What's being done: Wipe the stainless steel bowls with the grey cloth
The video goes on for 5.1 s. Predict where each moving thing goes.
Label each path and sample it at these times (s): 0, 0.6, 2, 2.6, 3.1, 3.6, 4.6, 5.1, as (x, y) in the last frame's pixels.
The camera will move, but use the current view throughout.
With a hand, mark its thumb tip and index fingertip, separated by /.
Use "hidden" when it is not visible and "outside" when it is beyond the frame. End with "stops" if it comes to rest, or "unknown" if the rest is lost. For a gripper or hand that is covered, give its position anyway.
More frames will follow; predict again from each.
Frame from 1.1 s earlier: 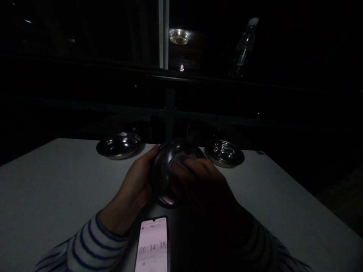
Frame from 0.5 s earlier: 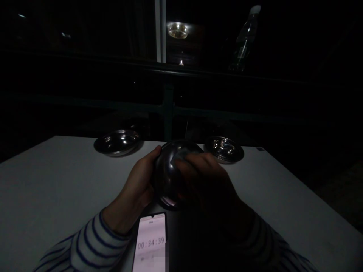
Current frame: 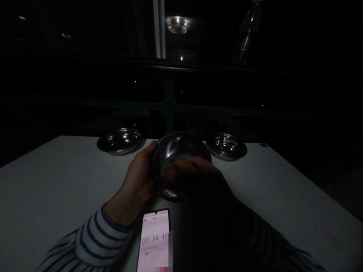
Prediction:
stainless steel bowl: (181, 166) (175, 157) (171, 148) (179, 155) (165, 145) (166, 145) (161, 133) (165, 143)
grey cloth: (175, 162) (180, 163) (180, 160) (179, 158) (182, 161) (189, 156) (199, 158) (183, 163)
left hand: (160, 146)/(167, 148) (152, 143)/(158, 141) (143, 139)/(149, 134) (146, 139)/(155, 136) (136, 136)/(143, 133) (133, 135)/(140, 131) (128, 131)/(129, 124) (132, 132)/(141, 129)
right hand: (175, 178)/(170, 169) (178, 179)/(168, 171) (179, 180)/(171, 172) (178, 177)/(169, 167) (178, 178)/(171, 170) (188, 171)/(182, 162) (188, 180)/(180, 173) (184, 176)/(178, 165)

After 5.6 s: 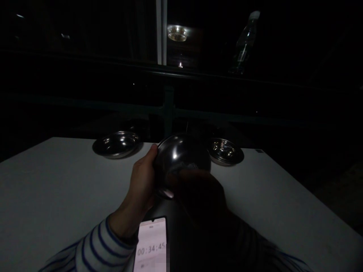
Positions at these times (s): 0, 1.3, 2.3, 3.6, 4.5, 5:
stainless steel bowl: (181, 166) (179, 171) (178, 171) (177, 164) (176, 160) (166, 149)
grey cloth: (186, 168) (196, 149) (191, 153) (203, 151) (206, 148) (190, 162)
left hand: (159, 146)/(166, 151) (163, 148)/(167, 153) (160, 147)/(166, 151) (154, 144)/(159, 146) (150, 144)/(154, 142) (142, 140)/(147, 135)
right hand: (177, 187)/(170, 175) (196, 165)/(189, 155) (193, 169)/(186, 157) (209, 162)/(200, 156) (211, 160)/(199, 154) (197, 173)/(185, 163)

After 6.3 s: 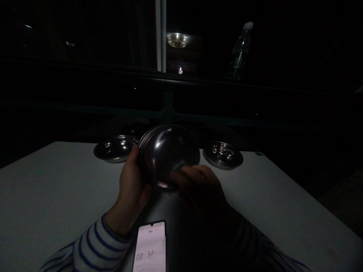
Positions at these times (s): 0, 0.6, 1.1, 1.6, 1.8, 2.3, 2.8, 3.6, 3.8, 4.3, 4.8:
stainless steel bowl: (169, 157) (176, 168) (177, 171) (174, 169) (177, 173) (174, 168) (171, 163) (174, 166) (177, 168) stops
grey cloth: (179, 167) (178, 166) (186, 159) (176, 170) (180, 166) (176, 168) (176, 173) (187, 158) (177, 168) (190, 158) (188, 160)
left hand: (141, 147)/(152, 145) (152, 150)/(162, 153) (153, 151)/(163, 153) (153, 151)/(162, 154) (153, 151)/(161, 153) (150, 150)/(159, 152) (144, 147)/(153, 147) (149, 148)/(160, 150) (151, 150)/(160, 152) (152, 150)/(161, 153) (152, 149)/(159, 150)
right hand: (177, 188)/(170, 177) (184, 180)/(176, 172) (183, 180)/(177, 173) (180, 184)/(173, 179) (180, 185)/(174, 180) (179, 187)/(172, 180) (179, 188)/(173, 183) (187, 177)/(178, 169) (184, 179)/(177, 172) (190, 174)/(181, 165) (194, 174)/(184, 165)

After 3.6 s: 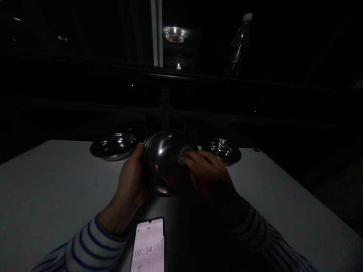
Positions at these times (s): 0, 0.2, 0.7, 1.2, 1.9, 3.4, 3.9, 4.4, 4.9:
stainless steel bowl: (171, 162) (174, 165) (171, 167) (172, 166) (169, 161) (175, 172) (169, 164) (166, 161) (175, 174)
grey cloth: (184, 155) (174, 165) (187, 154) (185, 156) (190, 154) (184, 148) (181, 166) (176, 169) (181, 152)
left hand: (145, 145)/(156, 147) (147, 147)/(157, 149) (149, 147)/(157, 150) (148, 146)/(156, 147) (146, 145)/(153, 145) (155, 151)/(164, 153) (146, 149)/(155, 148) (143, 148)/(153, 146) (154, 153)/(164, 156)
right hand: (184, 173)/(175, 165) (181, 176)/(175, 168) (187, 170)/(178, 162) (191, 170)/(181, 162) (188, 173)/(181, 163) (180, 175)/(173, 159) (177, 186)/(166, 173) (176, 191)/(164, 181) (174, 183)/(168, 164)

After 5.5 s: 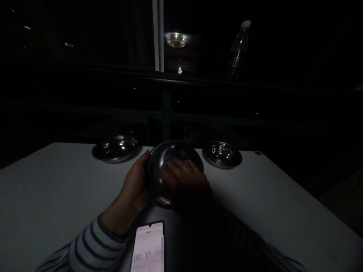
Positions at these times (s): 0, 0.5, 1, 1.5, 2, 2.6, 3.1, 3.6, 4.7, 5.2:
stainless steel bowl: (175, 174) (175, 176) (179, 181) (178, 182) (181, 186) (181, 183) (182, 185) (182, 186) (171, 171) (177, 176)
grey cloth: (177, 164) (175, 168) (186, 152) (172, 167) (169, 168) (196, 158) (186, 157) (172, 166) (170, 178) (173, 172)
left hand: (153, 155)/(162, 157) (153, 155)/(167, 161) (155, 156)/(167, 169) (160, 161)/(164, 169) (161, 158)/(168, 177) (159, 157)/(170, 176) (158, 156)/(171, 175) (162, 159)/(171, 176) (152, 159)/(159, 155) (160, 159)/(171, 168)
right hand: (174, 190)/(166, 171) (167, 195)/(160, 178) (177, 184)/(173, 165) (170, 192)/(164, 176) (174, 188)/(169, 173) (197, 167)/(187, 155) (187, 177)/(179, 163) (166, 199)/(162, 180) (168, 208)/(154, 194) (166, 200)/(158, 183)

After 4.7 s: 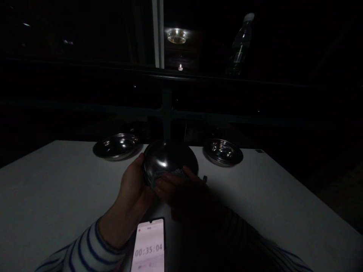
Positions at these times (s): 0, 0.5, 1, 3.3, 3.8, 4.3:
stainless steel bowl: (171, 168) (178, 173) hidden hidden (175, 187) hidden
grey cloth: (170, 175) (173, 169) (191, 152) (194, 170) (167, 187) (172, 183)
left hand: (152, 156)/(159, 152) (160, 156)/(172, 165) unknown
right hand: (168, 205)/(155, 191) (166, 197)/(158, 180) (199, 165)/(189, 151) (194, 199)/(190, 176) (168, 224)/(154, 205) (173, 216)/(158, 198)

